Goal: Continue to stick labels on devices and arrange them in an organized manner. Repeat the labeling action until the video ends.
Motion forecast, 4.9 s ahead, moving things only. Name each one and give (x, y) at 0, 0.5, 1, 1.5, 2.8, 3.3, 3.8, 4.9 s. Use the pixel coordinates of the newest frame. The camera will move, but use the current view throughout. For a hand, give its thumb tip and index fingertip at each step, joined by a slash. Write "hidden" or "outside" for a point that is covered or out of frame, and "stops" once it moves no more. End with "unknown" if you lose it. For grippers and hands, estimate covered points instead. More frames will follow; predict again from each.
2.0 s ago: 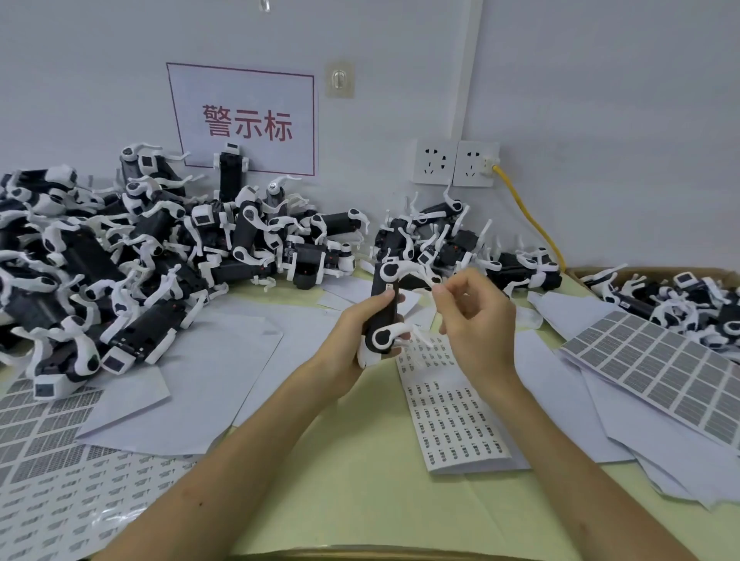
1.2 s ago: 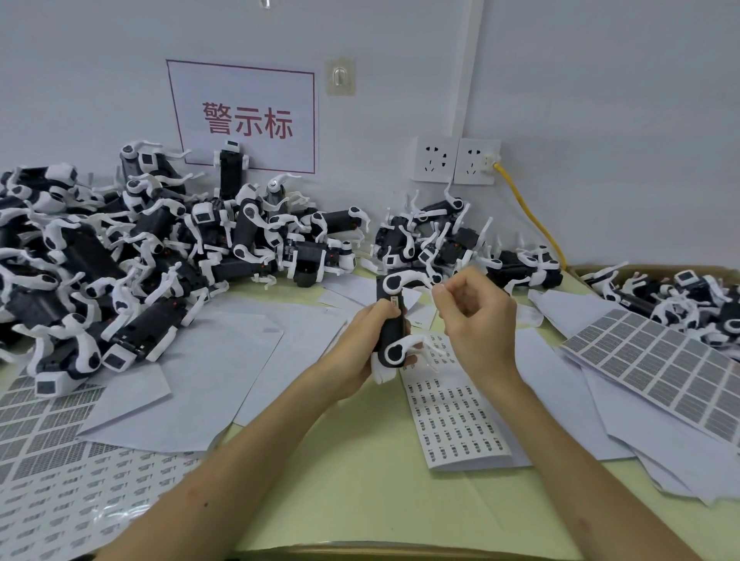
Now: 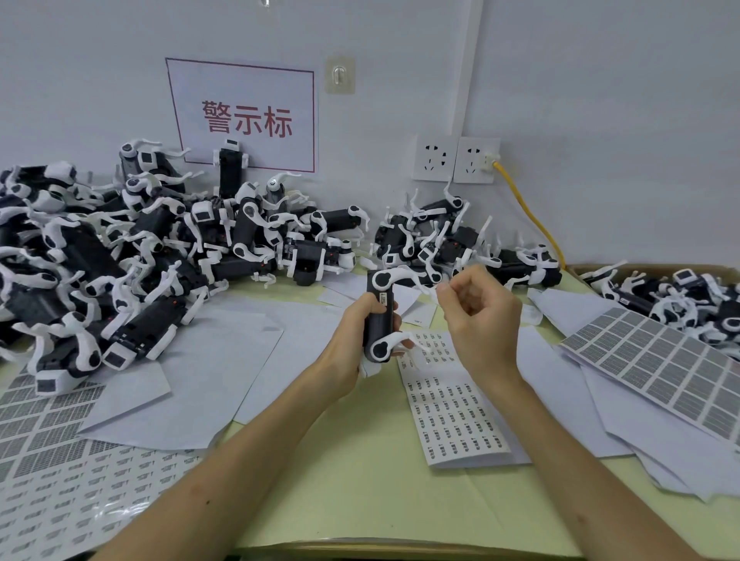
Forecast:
black and white robot dog toy: (379, 317) (379, 319) (392, 330) (423, 357) hidden hidden hidden hidden
black and white robot dog toy: (150, 325) (150, 325) (150, 325) (150, 325) (150, 325) (150, 325) (199, 328) hidden
large white paper sheet: (197, 377) (197, 377) (197, 377) (197, 377) (197, 377) (197, 377) (230, 394) (271, 419)
left hand: (388, 310)/(399, 313) (390, 309)/(398, 315) (397, 341)/(414, 335) (385, 300)/(415, 350) (369, 295)/(363, 286) unknown
right hand: (442, 282)/(449, 300) (441, 285)/(448, 302) (428, 284)/(408, 274) (441, 320)/(430, 324) (434, 320)/(420, 309) (426, 319)/(413, 321) (419, 327)/(406, 330) (423, 327)/(408, 331)

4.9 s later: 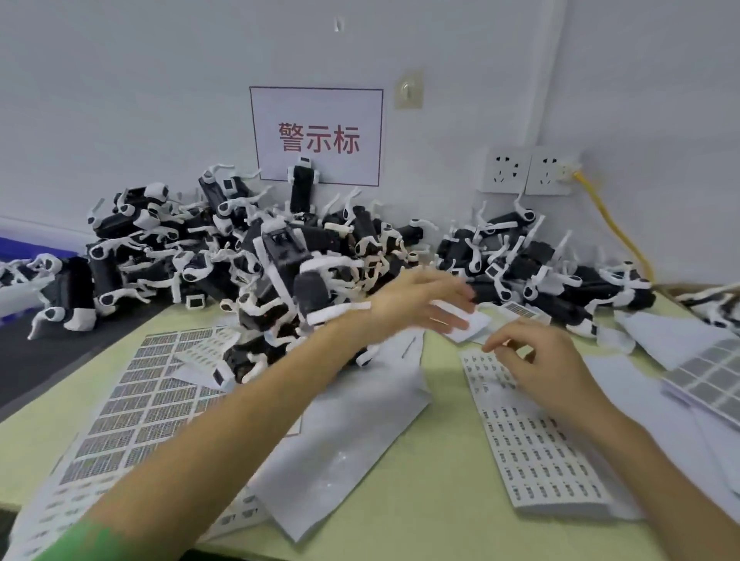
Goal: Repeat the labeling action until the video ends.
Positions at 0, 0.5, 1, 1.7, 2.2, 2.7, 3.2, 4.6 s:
black and white robot dog toy: hidden (380, 458) (440, 374) (463, 355) (473, 347) (426, 325) (426, 338) (437, 351)
black and white robot dog toy: hidden (330, 363) (311, 352) (293, 341) stops
narrow white label sheet: (530, 430) (530, 430) (530, 430) (530, 430) (530, 430) (530, 430) (536, 443) (491, 432)
white backing paper sheet: (613, 428) (613, 428) (613, 428) (613, 428) (613, 428) (613, 428) (613, 428) (590, 446)
large white paper sheet: (341, 434) (339, 443) (385, 435) stops
left hand: (462, 290)/(469, 307) (354, 461)/(369, 315) (417, 377)/(388, 312) (450, 309)/(441, 302) (476, 382)/(483, 344) (450, 311)/(458, 324) (448, 303)/(465, 330) (458, 315)/(483, 337)
right hand: (497, 350)/(482, 353) (489, 353)/(475, 358) (488, 350)/(475, 354) (480, 349)/(473, 350) (502, 320)/(485, 320) (495, 365)/(513, 329) (495, 378)/(496, 346) (475, 355)/(476, 351)

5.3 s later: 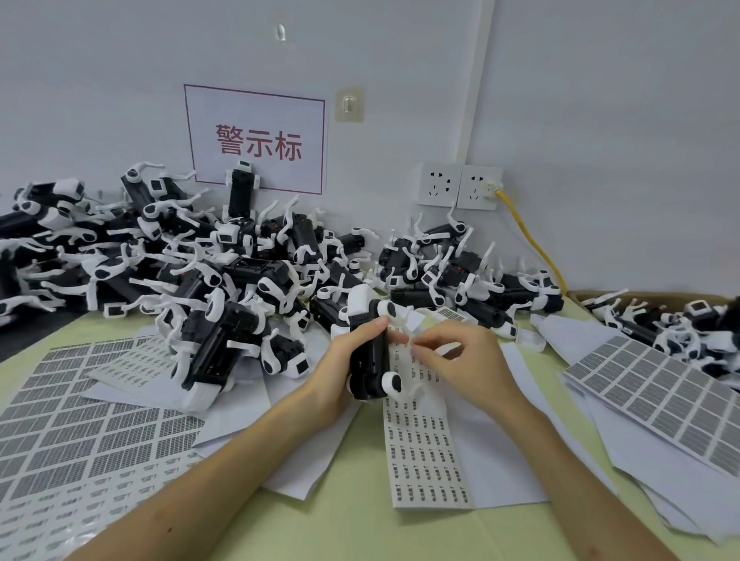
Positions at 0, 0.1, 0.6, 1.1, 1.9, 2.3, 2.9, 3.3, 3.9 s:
black and white robot dog toy: (368, 352) (366, 352) (369, 354) (375, 359) (381, 360) (358, 332) (361, 332) (357, 332) (372, 350)
narrow white label sheet: (420, 426) (423, 428) (420, 426) (429, 439) (438, 434) (390, 383) (437, 404) stops
white backing paper sheet: (497, 428) (503, 428) (503, 428) (504, 440) (516, 427) (423, 340) (498, 372) stops
left hand: (388, 317)/(410, 342) (386, 317)/(407, 342) (388, 322)/(405, 345) (397, 333)/(408, 358) (402, 333)/(409, 359) (392, 315)/(370, 323) (391, 317)/(383, 322) (372, 298)/(382, 320) (396, 321)/(413, 336)
right hand: (415, 348)/(412, 344) (406, 356)/(404, 348) (412, 357)/(406, 358) (422, 339)/(420, 346) (425, 339)/(422, 343) (434, 332)/(427, 323) (439, 341)/(434, 283) (429, 349)/(418, 292) (420, 330)/(418, 330)

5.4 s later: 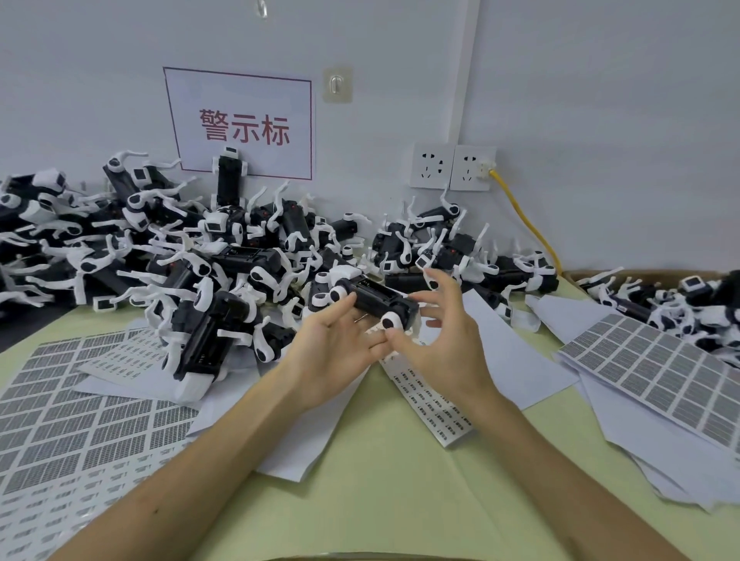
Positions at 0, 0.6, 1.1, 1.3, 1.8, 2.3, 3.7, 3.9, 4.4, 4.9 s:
black and white robot dog toy: (376, 301) (414, 337) (394, 328) (385, 324) (386, 330) (385, 329) (369, 313) (362, 313) (367, 318) (364, 313)
left hand: (359, 296)/(392, 299) (385, 304)/(392, 303) (396, 329)/(384, 303) (395, 323)/(370, 287) (408, 338)/(380, 280) (412, 342)/(382, 283) (372, 313)/(362, 273) (378, 298)/(369, 274) (366, 299)/(384, 275) (362, 302)/(373, 285)
right hand: (384, 329)/(420, 271) (432, 292)/(448, 268) (471, 277)/(455, 273) (428, 297)/(415, 302) (405, 311)/(403, 317) (404, 312)/(403, 318) (400, 324)/(385, 315) (393, 331)/(376, 318) (387, 336)/(374, 332) (412, 317)/(400, 317)

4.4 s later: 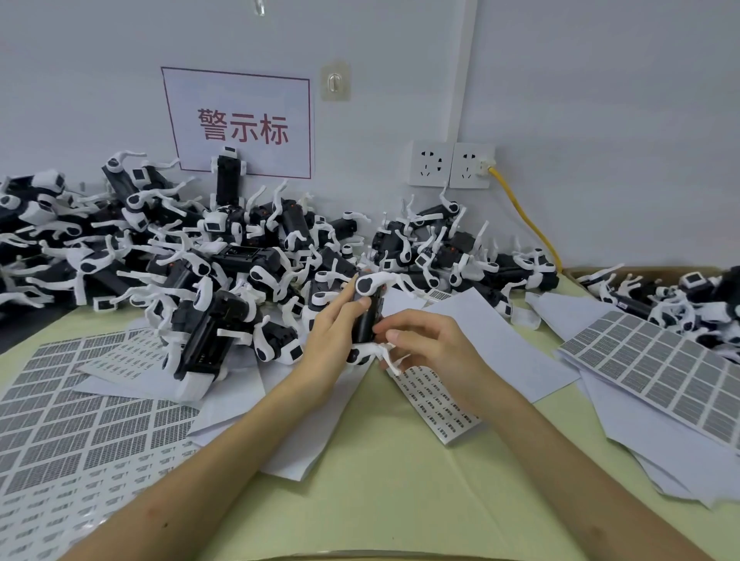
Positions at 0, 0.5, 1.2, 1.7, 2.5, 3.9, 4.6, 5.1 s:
black and white robot dog toy: (367, 317) (363, 311) (386, 340) (387, 340) hidden hidden hidden hidden
black and white robot dog toy: hidden hidden hidden hidden hidden (365, 280) (409, 295) (450, 266)
left hand: (365, 297)/(383, 274) (362, 300)/(373, 284) (365, 305)/(385, 325) (341, 296)/(377, 324) (347, 299)/(353, 283) (321, 291)/(339, 271) (358, 297)/(374, 303) (367, 295)/(376, 299)
right hand: (387, 334)/(374, 330) (411, 315)/(400, 315) (432, 302)/(397, 297) (416, 314)/(405, 308) (468, 282)/(454, 275) (443, 296)/(434, 287) (422, 299)/(419, 272) (444, 284)/(452, 277)

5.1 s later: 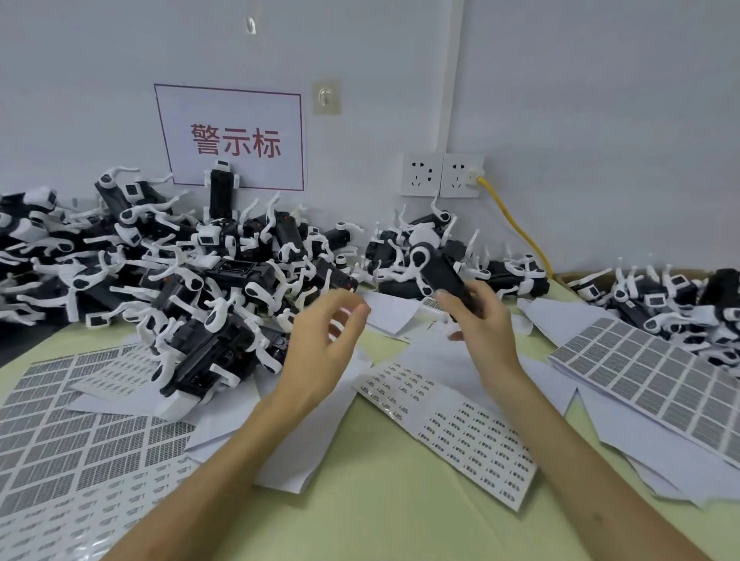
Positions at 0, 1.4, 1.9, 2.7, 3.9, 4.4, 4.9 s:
black and white robot dog toy: (442, 275) (368, 306) (433, 300) (456, 303) (465, 308) stops
narrow white label sheet: (445, 428) (445, 428) (447, 430) (384, 403) stops
white backing paper sheet: (480, 376) (480, 376) (477, 387) (448, 385) (464, 404) (463, 407) (462, 410)
left hand: (361, 306)/(369, 309) (359, 301)/(379, 324) (396, 389)/(380, 364) (351, 315)/(347, 304) (374, 336)/(382, 324) (380, 340)/(391, 329) (375, 352)/(388, 331)
right hand: (436, 293)/(444, 286) (381, 331)/(381, 296) (444, 304)/(441, 289) (473, 320)/(453, 301) (390, 333)/(392, 313) (393, 332)/(395, 325) (406, 321)/(402, 323)

